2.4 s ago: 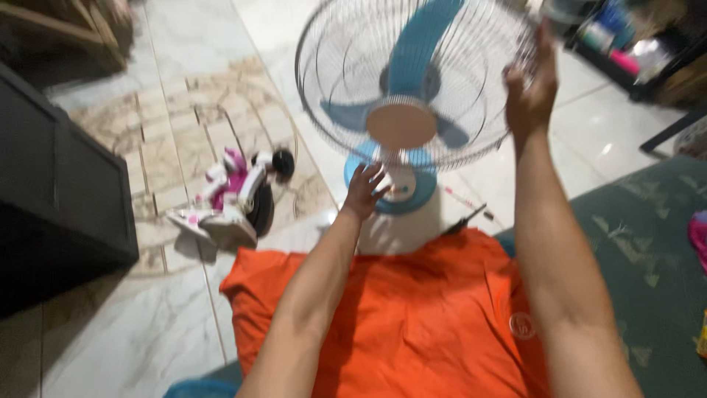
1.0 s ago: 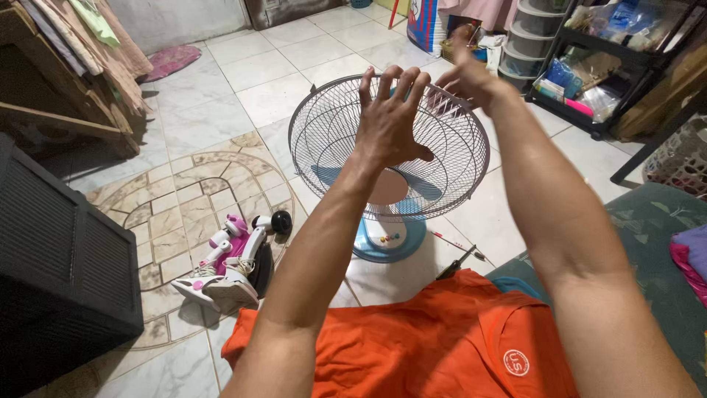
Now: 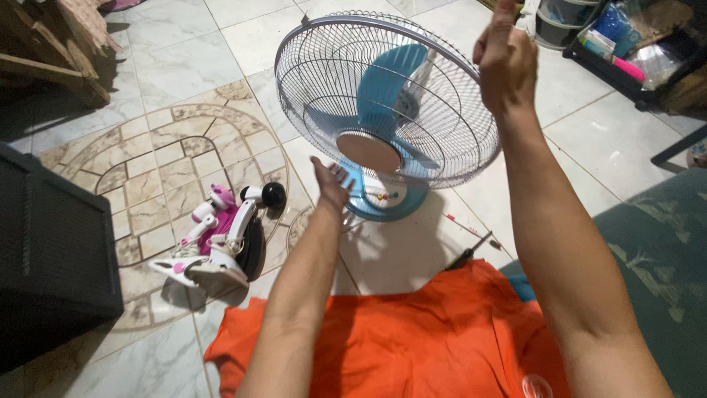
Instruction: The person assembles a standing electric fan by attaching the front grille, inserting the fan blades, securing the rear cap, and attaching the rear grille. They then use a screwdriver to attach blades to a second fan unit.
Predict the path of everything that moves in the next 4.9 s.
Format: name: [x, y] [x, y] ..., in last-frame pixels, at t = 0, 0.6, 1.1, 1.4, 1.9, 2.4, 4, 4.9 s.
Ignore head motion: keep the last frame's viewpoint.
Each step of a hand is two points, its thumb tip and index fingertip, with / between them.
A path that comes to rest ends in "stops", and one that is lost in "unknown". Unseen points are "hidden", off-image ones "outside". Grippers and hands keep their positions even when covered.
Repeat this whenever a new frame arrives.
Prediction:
blue and white desk fan with wire grille: [381, 124] [374, 132] [386, 160] [392, 161] [383, 150] [380, 153] [400, 148] [402, 169]
left hand: [309, 154]/[334, 159] [319, 176]/[353, 171] [318, 210]/[365, 193] [313, 213]/[360, 199] [276, 180]/[308, 171] [281, 180]/[281, 169] [286, 189]/[299, 177] [277, 185]/[291, 185]
right hand: [508, 11]/[480, 68] [452, 1]/[450, 66] [615, 59]/[538, 89] [553, 164]/[506, 158] [536, 153]/[483, 156] [538, 162]/[493, 152] [533, 173]/[490, 166] [311, 139]/[333, 44]

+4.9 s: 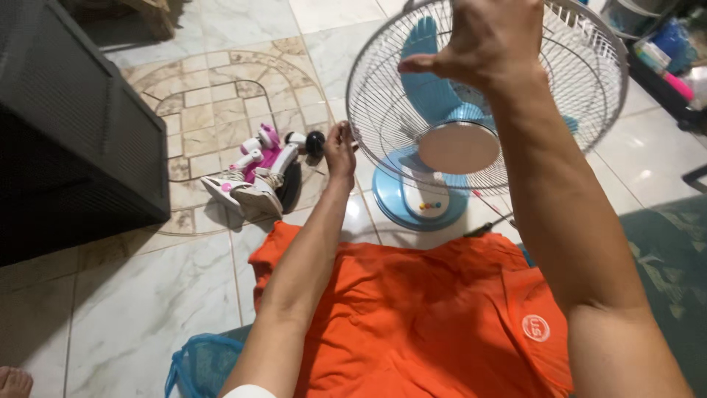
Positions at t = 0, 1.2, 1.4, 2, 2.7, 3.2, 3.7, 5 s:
blue and white desk fan with wire grille: [464, 119] [467, 126] [468, 129] [470, 136] [472, 129] [469, 129] [479, 129] [492, 77]
left hand: [342, 122]/[352, 127] [349, 93]/[383, 111] [351, 73]/[366, 92] outside/[446, 17] outside/[442, 17] outside/[421, 8] [391, 125]/[383, 87] [433, 102]/[403, 59]
right hand: [405, 68]/outside [407, 86]/[461, 33] [408, 84]/[465, 35] [445, 81]/outside [513, 74]/[571, 20] [519, 69]/[574, 26] [603, 129]/[594, 111] [482, 207]/[486, 201]

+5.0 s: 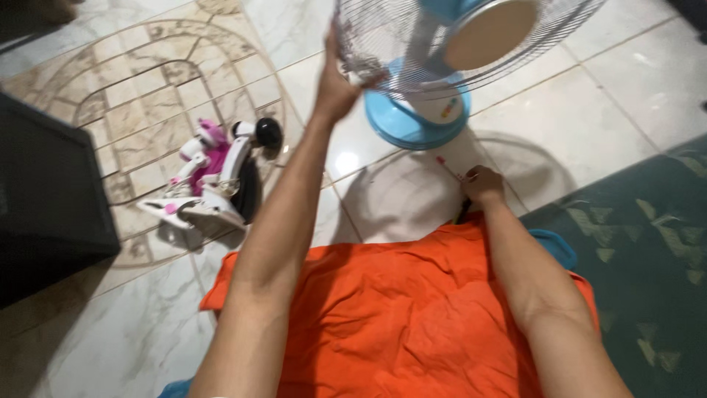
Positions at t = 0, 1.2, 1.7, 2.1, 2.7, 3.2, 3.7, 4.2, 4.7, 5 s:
blue and white desk fan with wire grille: [458, 39] [436, 41] stops
white clip fan with black hub: [234, 161] [235, 154] [238, 156] [256, 160] [264, 131] [318, 128] [323, 161] [320, 155] [323, 148] [318, 155]
smoky gray fan blade: hidden hidden hidden hidden [305, 176] [397, 194] [423, 180] [369, 172] [340, 174] [333, 183]
smoky gray fan blade: hidden hidden hidden hidden [266, 192] [350, 229] [345, 245] stops
smoky gray fan blade: hidden hidden hidden hidden [289, 191] [382, 221] [391, 238] stops
left hand: [386, 87]/[339, 29] [264, 175]/[233, 159] [231, 181]/[215, 168] [245, 177]/[234, 169] [252, 155]/[239, 145] [311, 164]/[302, 144] [315, 170]/[308, 154] [311, 164]/[286, 135] [282, 139]/[296, 140] [269, 144]/[283, 149]
right hand: [466, 185]/[471, 174] [418, 172]/[436, 140] [303, 171]/[307, 155] [256, 189]/[271, 189] [315, 180]/[321, 173] [409, 193]/[413, 179] [437, 181]/[438, 168] [384, 169]/[379, 156] [362, 175]/[349, 160] [353, 181]/[342, 166]

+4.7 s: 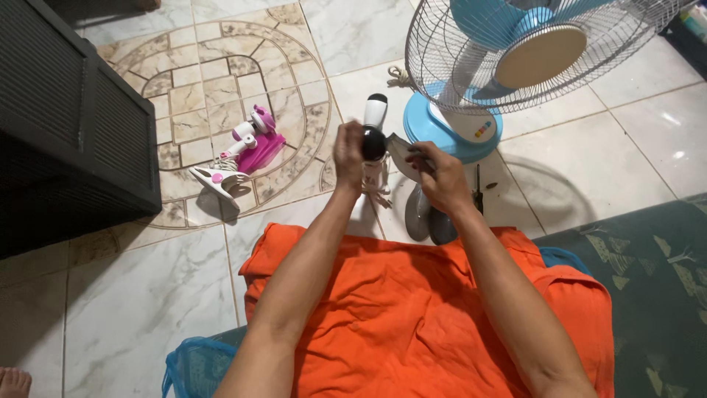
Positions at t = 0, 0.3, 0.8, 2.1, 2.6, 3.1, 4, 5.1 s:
smoky gray fan blade: [405, 157] [384, 152] [418, 183] [434, 209] stops
black and yellow screwdriver: [477, 195] [477, 195] [477, 195] [473, 192] [438, 163] [391, 162] [386, 160] [390, 165]
left hand: [352, 122]/[359, 128] [336, 127]/[348, 134] [331, 126]/[341, 135] [320, 111]/[339, 125] [324, 117]/[333, 120] [336, 124]/[347, 130] stops
right hand: [419, 164]/[410, 149] [408, 170]/[400, 155] [432, 184]/[438, 169] [463, 207]/[489, 202] [443, 171]/[453, 175] [394, 174]/[412, 182] [389, 172]/[404, 176] [392, 166]/[403, 175]

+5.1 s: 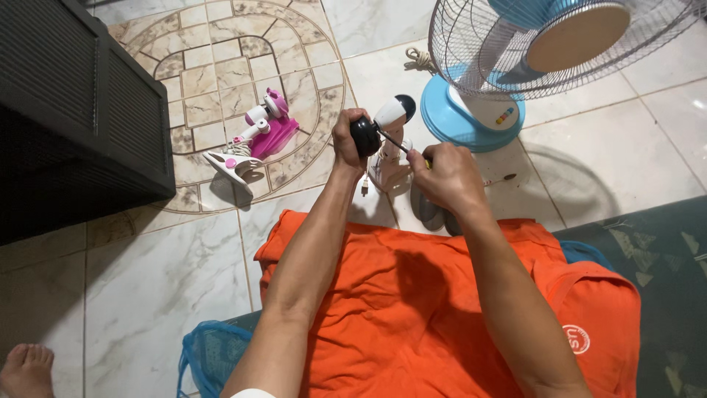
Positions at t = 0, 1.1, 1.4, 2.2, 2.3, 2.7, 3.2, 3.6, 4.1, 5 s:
white clip fan with black hub: [383, 133] [383, 126] [385, 127] [386, 122] [391, 121] [391, 129] [390, 131] [377, 136] [390, 127] [402, 130]
black and yellow screwdriver: [410, 153] [426, 143] [475, 147] [494, 185] [498, 192] stops
left hand: [354, 110]/[364, 119] [349, 104]/[364, 116] [352, 105]/[366, 112] [379, 113]/[362, 107] [382, 112]/[366, 100] [386, 123]/[381, 102] [385, 123]/[382, 102] [364, 105]/[370, 118] [386, 129]/[389, 114] [393, 137]/[391, 118]
right hand: [409, 154]/[421, 164] [422, 158]/[432, 148] [482, 159]/[485, 150] [471, 153]/[481, 136] [431, 142]/[442, 113] [384, 145]/[378, 99] [391, 144]/[384, 101] [369, 148]/[387, 121] [390, 136]/[401, 113] [408, 131]/[415, 111]

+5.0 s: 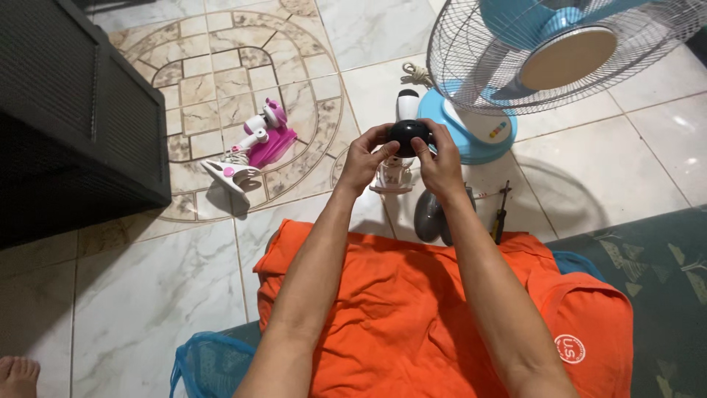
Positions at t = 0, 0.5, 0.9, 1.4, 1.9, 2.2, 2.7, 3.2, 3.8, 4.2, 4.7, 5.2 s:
white clip fan with black hub: [407, 137] [404, 137] [403, 126] [392, 131] [383, 129] [386, 131] [388, 133] [383, 124] stops
smoky gray fan blade: [465, 207] [465, 207] [462, 198] [441, 141] [419, 143] [410, 152] [410, 156] [409, 166] [383, 170] [374, 165] [376, 165] [381, 165]
smoky gray fan blade: [429, 217] [429, 217] [429, 217] [429, 217] [429, 217] [429, 217] [429, 217] [429, 217] [436, 204] [407, 155] [399, 161] [416, 151]
left hand: [397, 143]/[396, 125] [414, 155]/[399, 124] [407, 142]/[397, 115] [370, 128]/[383, 116] [356, 110]/[370, 112] [365, 116]/[370, 112] [382, 121]/[378, 119] [383, 121]/[362, 106] [391, 138]/[355, 100] [363, 114]/[355, 101] [367, 115]/[359, 105] [371, 118]/[362, 107]
right hand: [413, 138]/[420, 119] [433, 161]/[434, 138] [441, 200]/[461, 195] [451, 156]/[452, 155] [434, 164]/[420, 135] [429, 167]/[413, 147] [430, 172]/[408, 151] [422, 205]/[435, 204] [430, 215]/[457, 194] [417, 173]/[413, 151] [407, 180]/[402, 157] [414, 184]/[400, 155]

